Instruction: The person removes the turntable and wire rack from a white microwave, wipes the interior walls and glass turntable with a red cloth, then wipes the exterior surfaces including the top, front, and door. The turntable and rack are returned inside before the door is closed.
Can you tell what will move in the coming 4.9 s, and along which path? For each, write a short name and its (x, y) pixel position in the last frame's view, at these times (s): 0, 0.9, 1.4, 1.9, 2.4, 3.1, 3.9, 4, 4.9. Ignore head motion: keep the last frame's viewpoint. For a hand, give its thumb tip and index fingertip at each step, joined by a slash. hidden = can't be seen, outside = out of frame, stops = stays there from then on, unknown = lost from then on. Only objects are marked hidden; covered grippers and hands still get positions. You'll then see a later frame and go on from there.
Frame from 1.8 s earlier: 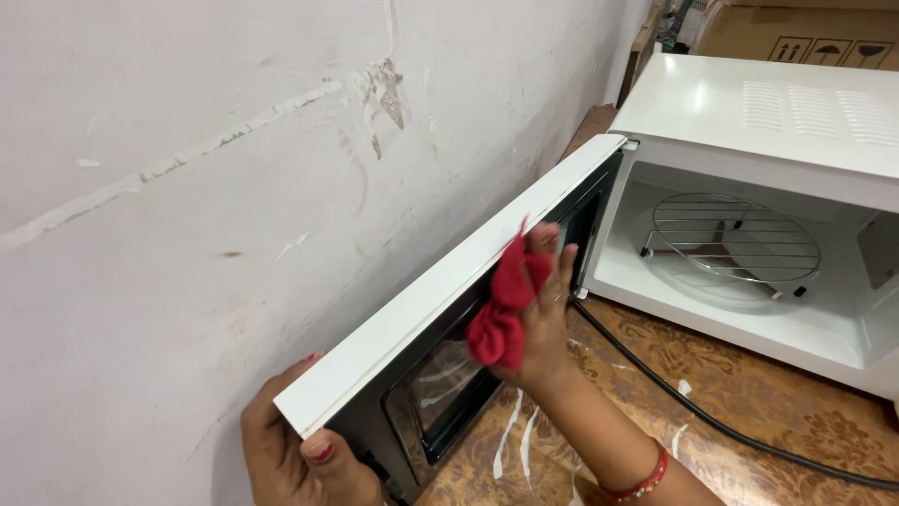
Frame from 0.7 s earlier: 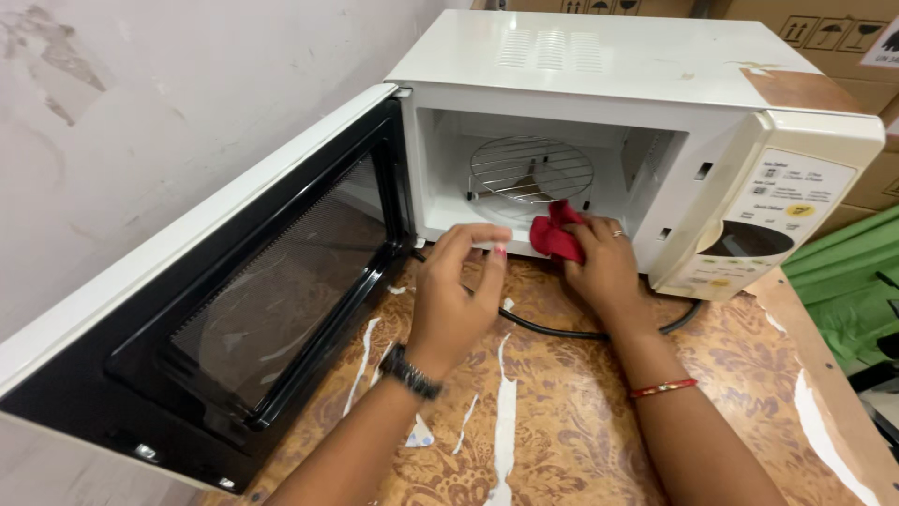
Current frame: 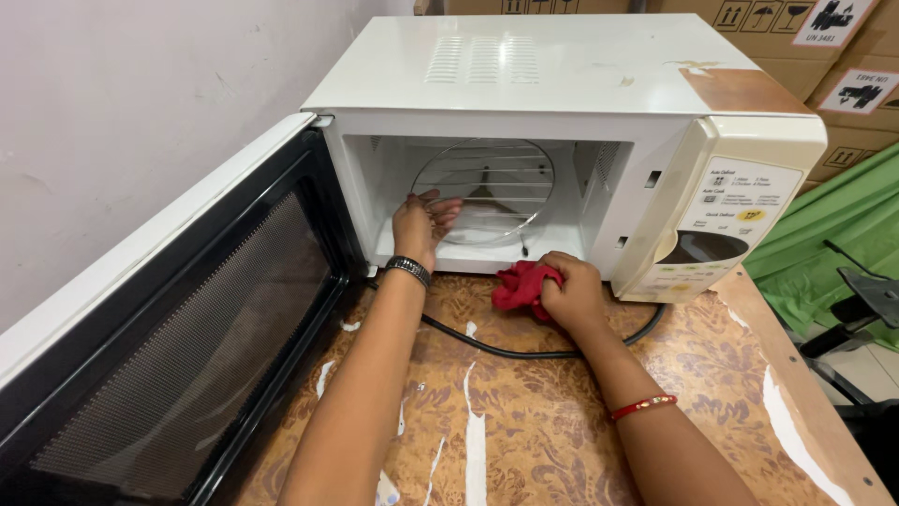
red cloth: (524, 288) (517, 196) (454, 186) (406, 178) (408, 170) (508, 176) (536, 214) (535, 233) (498, 237)
round metal wire rack: (483, 188) (464, 377) stops
left hand: (412, 193)/(438, 193) (464, 223)/(456, 206) (449, 225)/(447, 211) (455, 227)/(450, 222) (466, 234)/(451, 220) (493, 263)/(453, 228) (465, 274)/(469, 238) (466, 275)/(470, 240) (422, 217)/(422, 203)
right hand: (551, 280)/(538, 272) (547, 214)/(541, 189) (482, 155)/(488, 144) (414, 194)/(402, 183) (416, 191)/(408, 182) (499, 152)/(505, 146) (534, 234)/(542, 220) (533, 260)/(546, 234) (492, 259)/(509, 236)

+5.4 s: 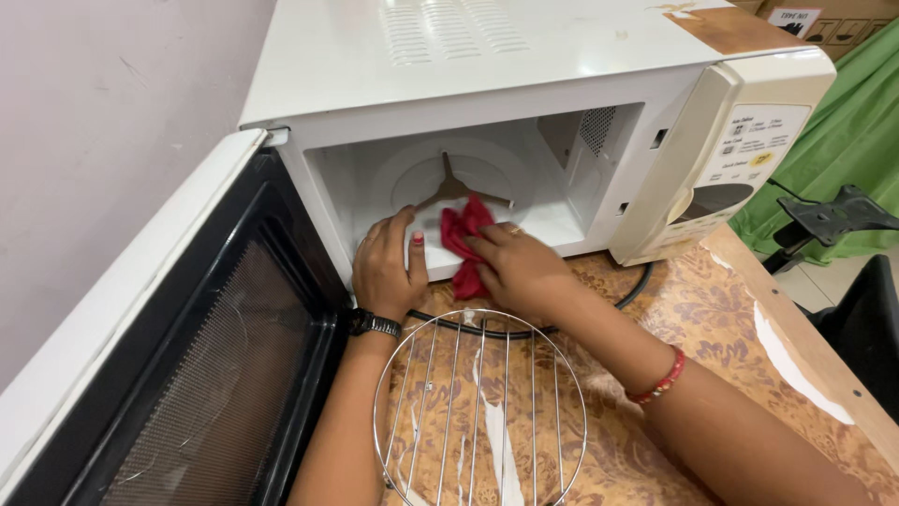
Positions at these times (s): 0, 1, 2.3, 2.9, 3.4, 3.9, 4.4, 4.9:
red cloth: (465, 239) (475, 168) hidden (484, 151) (505, 163) (514, 216) (459, 250) (451, 234)
left hand: (413, 234)/(410, 210) (414, 223)/(411, 218) (414, 227)/(411, 225) (411, 229)/(411, 231) (413, 232)/(411, 230) (416, 230)/(415, 230) (408, 221)/(411, 246) (411, 218)/(414, 236)
right hand: (482, 271)/(470, 236) (471, 133)/(475, 113) (371, 137)/(370, 121) (477, 139)/(488, 120) (487, 182)/(507, 172) (490, 253)/(510, 251) (477, 286)/(460, 238) (463, 262)/(452, 234)

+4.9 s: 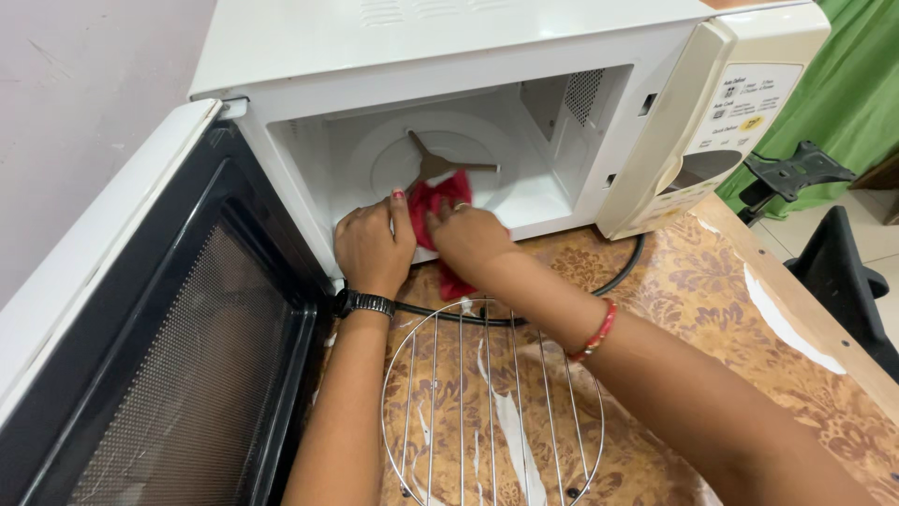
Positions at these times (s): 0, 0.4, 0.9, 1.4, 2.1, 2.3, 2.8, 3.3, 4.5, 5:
red cloth: (437, 214) (462, 226) (595, 222) (621, 117) (628, 89) (597, 152) (734, 62) (694, 122) (651, 191) (678, 84)
left hand: (397, 196)/(400, 216) (398, 203)/(397, 207) (452, 207)/(445, 199) (603, 81)/(600, 12) (603, 79)/(591, 14) (601, 85)/(586, 20) (612, 66)/(592, 15) (628, 70)/(603, 16) (589, 94)/(590, 35) (587, 97)/(590, 37)
right hand: (451, 242)/(438, 213) (490, 247)/(460, 220) (622, 244)/(607, 182) (568, 183)/(613, 131) (579, 170)/(624, 106) (587, 211)/(603, 161) (784, 122)/(824, 2) (633, 190)/(681, 124) (622, 241)/(646, 199) (703, 30)/(718, 1)

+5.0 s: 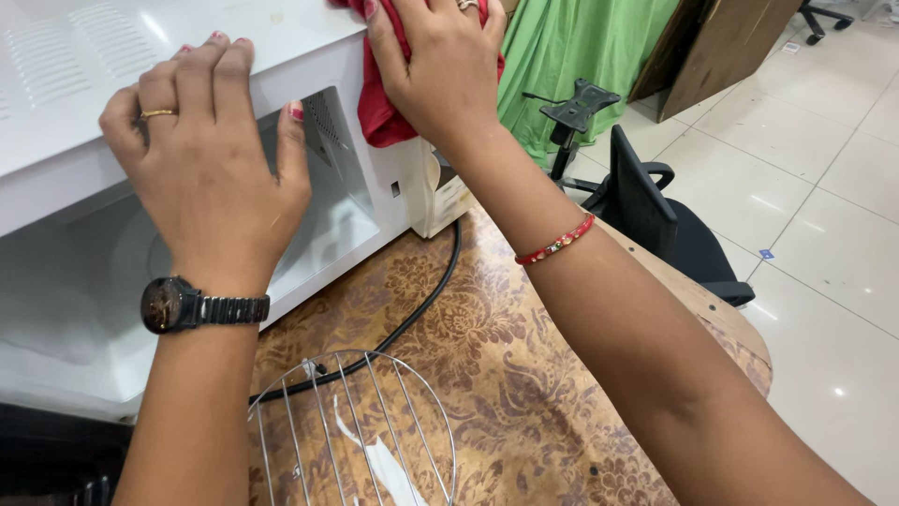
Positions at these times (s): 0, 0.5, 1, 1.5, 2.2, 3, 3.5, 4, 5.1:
red cloth: (391, 82) (458, 195) (383, 91) outside outside outside (21, 147) outside (108, 87)
left hand: (278, 134)/(240, 74) (273, 129)/(226, 66) (284, 119)/(228, 61) (286, 124)/(221, 44) outside (62, 224)/outside (39, 244)/outside (20, 224)/outside (38, 222)/outside
right hand: (380, 25)/outside (422, 240)/(452, 200) unknown

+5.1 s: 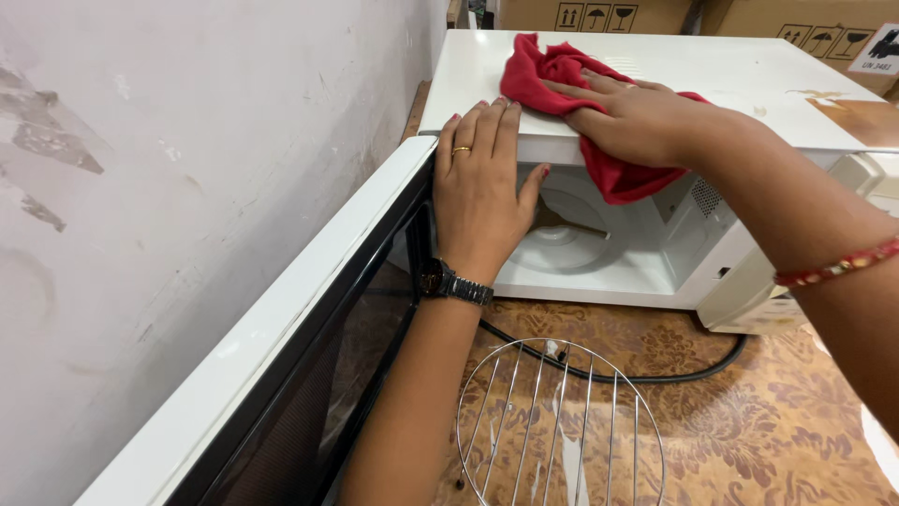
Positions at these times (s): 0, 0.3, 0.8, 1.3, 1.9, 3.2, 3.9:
red cloth: (590, 110) (758, 112) (675, 47) (489, 34) (766, 64) (512, 129) (770, 167)
left hand: (545, 165)/(511, 103) (549, 164)/(508, 108) (562, 154)/(512, 103) (561, 151)/(508, 103) (564, 162)/(510, 106) (520, 75)/(493, 55) (745, 157)/(742, 105)
right hand: (588, 126)/(565, 104) (747, 121)/(727, 104) (632, 58)/(669, 52) (462, 39)/(479, 23) (715, 57)/(757, 48) (419, 120)/(418, 82) (670, 211)/(749, 171)

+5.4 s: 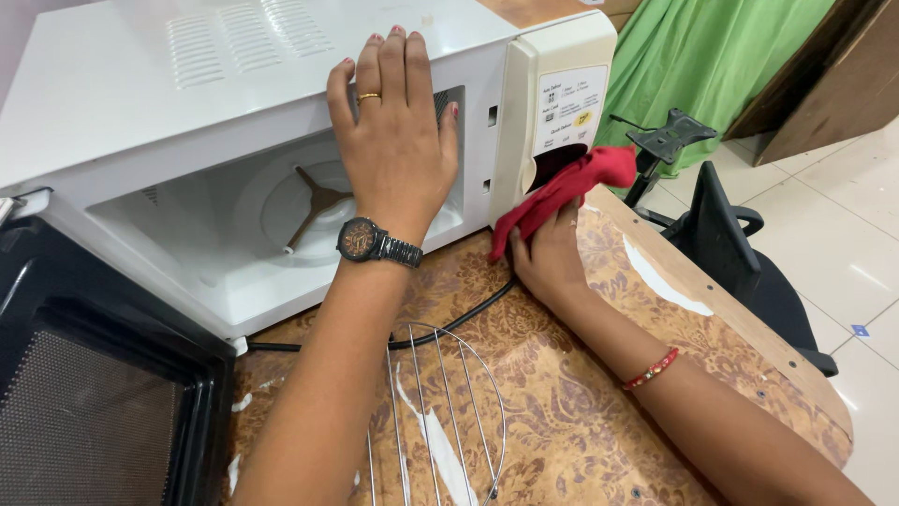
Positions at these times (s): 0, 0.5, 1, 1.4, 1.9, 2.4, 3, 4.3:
red cloth: (562, 190) (571, 51) (546, 209) (545, 51) (557, 190) (554, 205) (606, 190) (462, 2)
left hand: (449, 108)/(411, 37) (447, 107)/(410, 41) (438, 122)/(412, 45) (440, 116)/(413, 43) (440, 114)/(407, 43) (450, 108)/(413, 38) (448, 110)/(422, 44) (435, 81)/(423, 22)
right hand: (510, 233)/(554, 188) (516, 113)/(605, 25) (500, 232)/(529, 204) (515, 76)/outside (498, 226)/(549, 184) (499, 221)/(555, 161) (607, 174)/(604, 176) (479, 8)/outside

